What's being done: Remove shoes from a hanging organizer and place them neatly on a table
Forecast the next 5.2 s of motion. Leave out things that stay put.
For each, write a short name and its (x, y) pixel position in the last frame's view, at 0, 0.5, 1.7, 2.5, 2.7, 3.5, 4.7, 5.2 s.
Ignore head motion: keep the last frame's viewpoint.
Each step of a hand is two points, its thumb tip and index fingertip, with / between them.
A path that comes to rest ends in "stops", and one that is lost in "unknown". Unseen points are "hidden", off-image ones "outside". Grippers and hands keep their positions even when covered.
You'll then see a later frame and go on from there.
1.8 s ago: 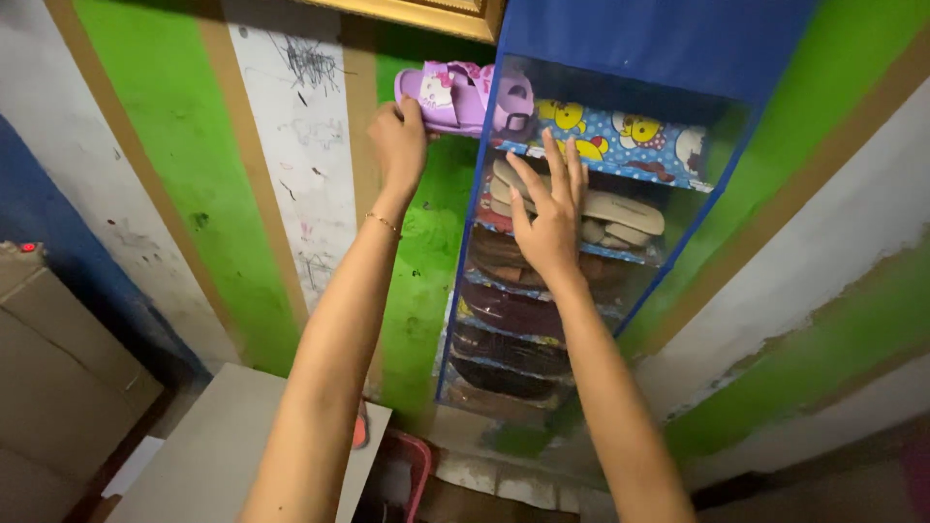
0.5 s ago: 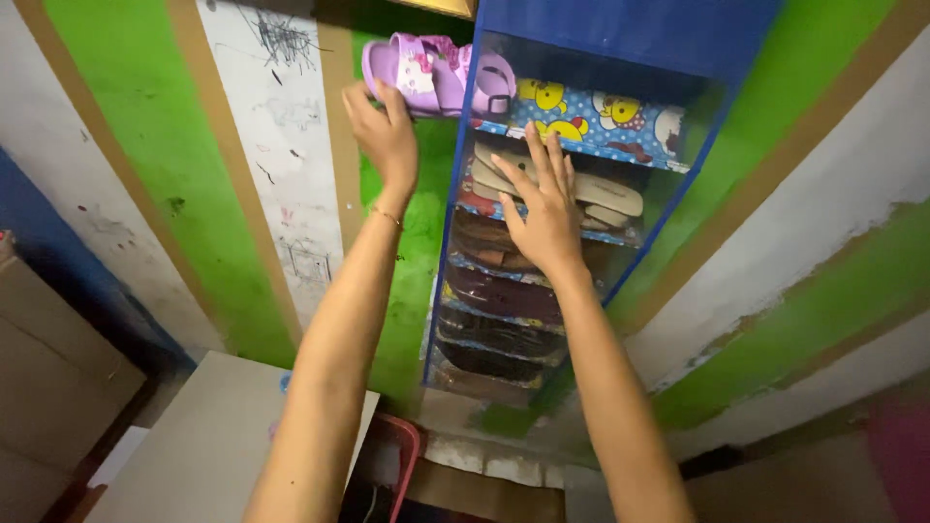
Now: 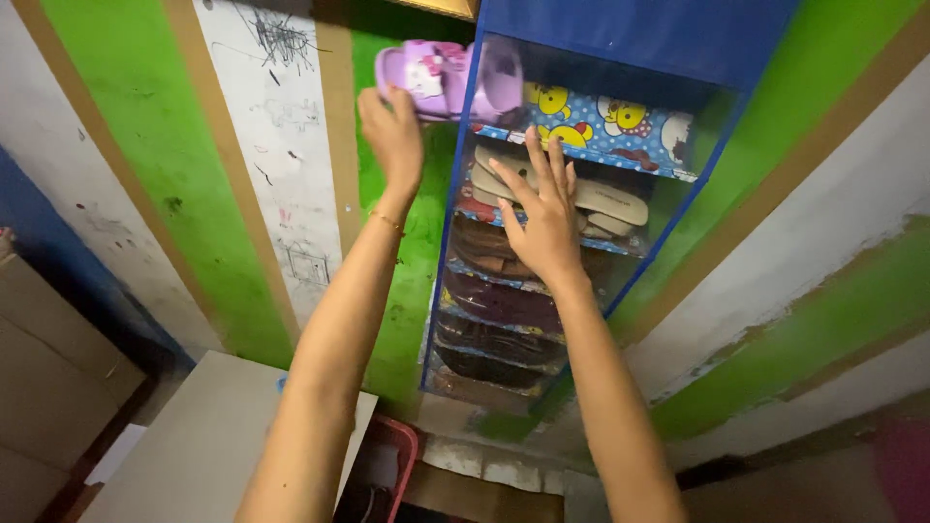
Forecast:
purple child's sandal: (448, 80) (370, 180) (293, 462) (262, 493) (254, 506) (267, 471) (270, 483) (270, 483)
left hand: (393, 93)/(398, 100) (302, 171)/(316, 191) (283, 494)/(288, 482) (270, 514)/outside outside (274, 492)/(277, 496) (340, 462)/(319, 464) (395, 426)/(393, 426)
right hand: (505, 200)/(492, 162) (483, 199)/(476, 171) (304, 423)/(316, 416) (289, 493)/(291, 492) (303, 493)/(304, 484) (302, 475)/(298, 457) (339, 462)/(338, 437) (409, 419)/(404, 409)

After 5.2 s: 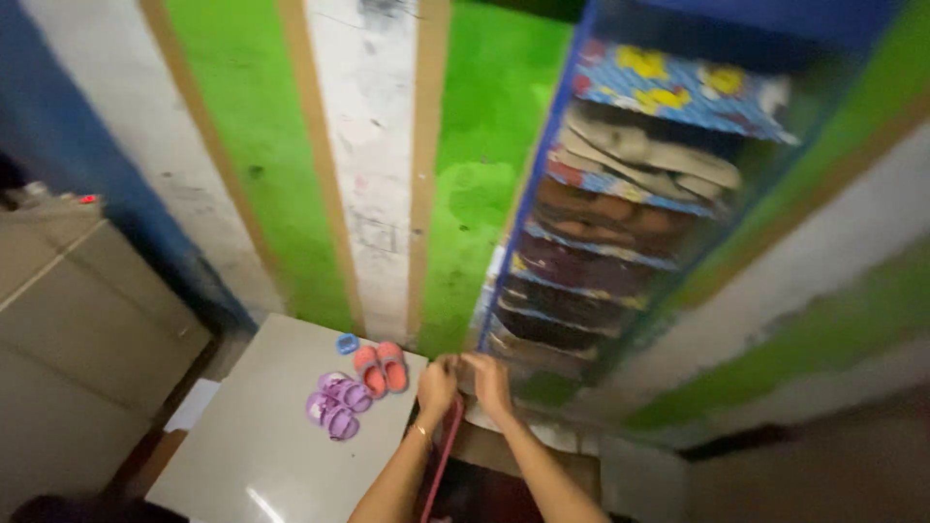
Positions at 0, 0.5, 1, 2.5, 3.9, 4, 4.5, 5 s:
beige slide sandal: (647, 150) (647, 150) (647, 150) (714, 160) (783, 276) (740, 301) (541, 339) (391, 372)
left hand: (454, 362)/(452, 364) (551, 229)/(529, 217) (568, 131)/(554, 119) (576, 140)/(568, 140) (620, 256)/(570, 231) (639, 305)/(616, 276) (520, 352)/(516, 362) (401, 405)/(400, 407)
right hand: (469, 355)/(463, 347) (681, 276)/(677, 271) (741, 197)/(745, 181) (801, 182)/(812, 160) (722, 350)/(721, 339) (670, 362)/(677, 355) (526, 404)/(532, 390) (413, 425)/(406, 422)

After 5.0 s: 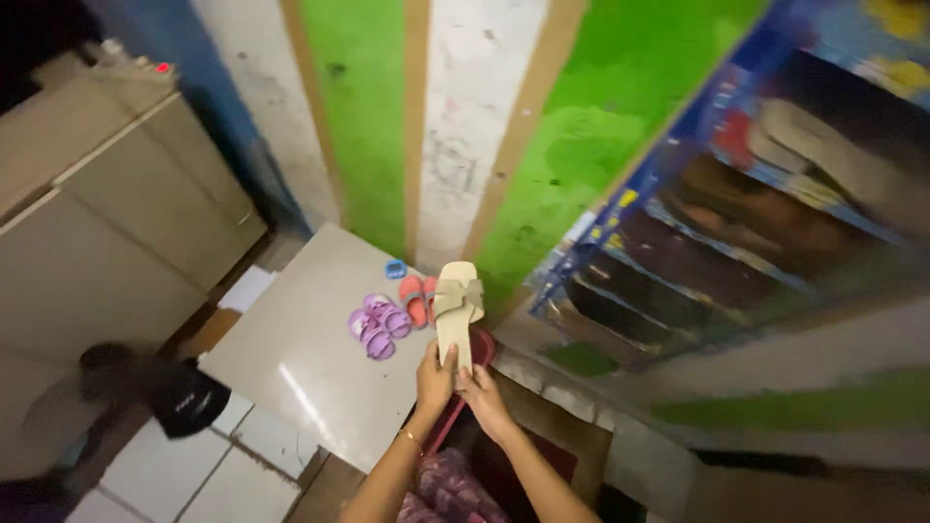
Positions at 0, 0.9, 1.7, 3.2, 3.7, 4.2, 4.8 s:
beige slide sandal: (456, 315) (340, 374) (322, 394) (318, 416) stops
left hand: (454, 346)/(451, 346) (369, 407)/(359, 395) (354, 421)/(338, 408) (555, 301)/(538, 306) (784, 151)/(741, 101) (786, 122)/(756, 103) (782, 126)/(743, 102)
right hand: (462, 368)/(453, 362) (376, 400)/(370, 395) (364, 410)/(348, 401) (609, 304)/(595, 316) outside outside outside

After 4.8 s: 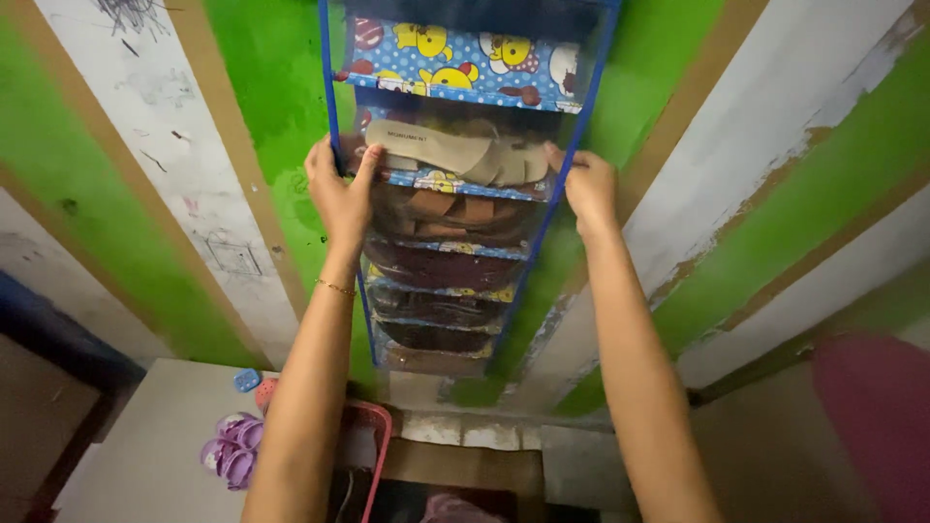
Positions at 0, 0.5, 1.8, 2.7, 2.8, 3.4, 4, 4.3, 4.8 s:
beige slide sandal: (458, 153) (471, 149) (514, 384) (287, 481) (269, 478) (265, 470) (244, 479) outside (205, 514)
left hand: (378, 149)/(346, 140) (376, 152)/(355, 144) (467, 385)/(471, 375) (273, 505)/(264, 521) (258, 506)/(253, 516) (250, 480)/(266, 501) (247, 501)/(259, 507) outside outside
right hand: (547, 151)/(556, 159) (550, 159)/(550, 162) (583, 338)/(580, 331) (316, 399)/(327, 398) (241, 442)/(307, 392) (280, 383)/(294, 388) (233, 478)/(263, 474) outside (229, 519)/(239, 513)

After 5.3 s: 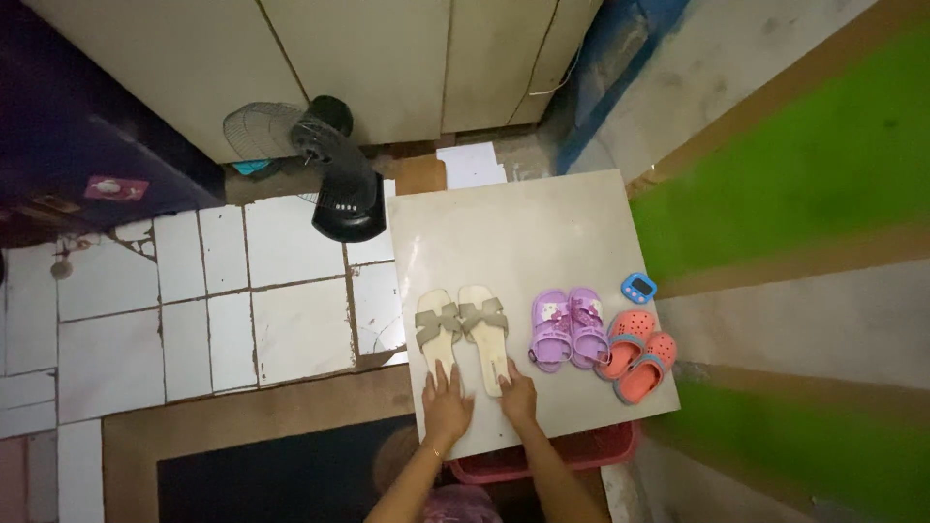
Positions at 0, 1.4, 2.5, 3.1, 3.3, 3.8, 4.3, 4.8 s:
beige slide sandal: (437, 331) (430, 355) stops
left hand: (473, 395)/(453, 364) outside unknown
right hand: (502, 378)/(502, 356) outside unknown

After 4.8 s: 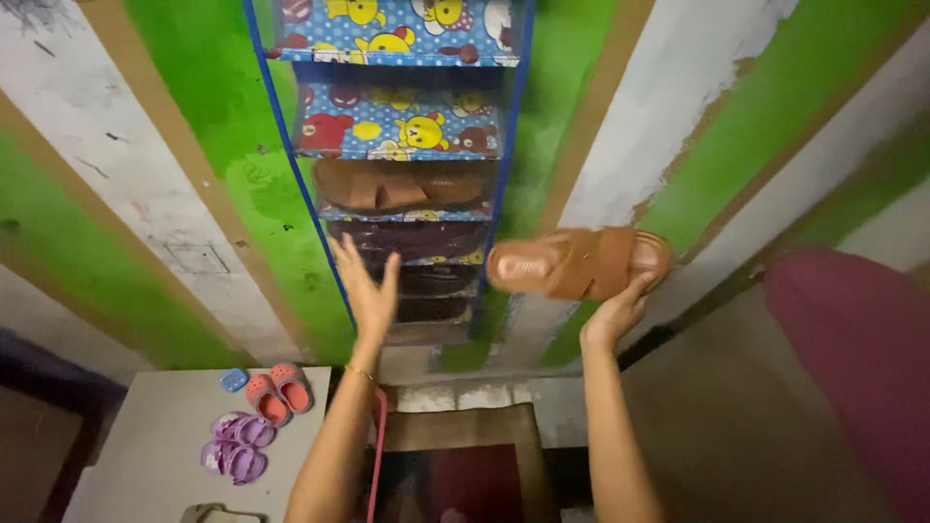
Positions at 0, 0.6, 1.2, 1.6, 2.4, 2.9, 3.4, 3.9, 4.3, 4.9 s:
beige slide sandal: (221, 514) (221, 514) (221, 514) (221, 514) (221, 514) (221, 514) (221, 514) outside stops
brown slide sandal: (578, 263) (454, 367) (367, 410) (330, 441) (262, 471) (233, 492) (213, 495) stops
left hand: (396, 257)/(344, 233) (441, 392)/(431, 379) (362, 419)/(369, 428) (323, 449)/(342, 455) (252, 470)/(263, 502) (229, 509)/(242, 522) (249, 516)/(251, 521) (250, 519)/(240, 520) outside/(236, 521) (254, 506)/(226, 518)
right hand: (651, 264)/(650, 268) (481, 306)/(508, 296) (396, 350)/(420, 346) (381, 385)/(382, 394) (285, 473)/(300, 472) (272, 506)/(296, 508) (250, 498)/(258, 504) (273, 493)/(254, 481) (270, 484)/(264, 485) (264, 488)/(255, 474)

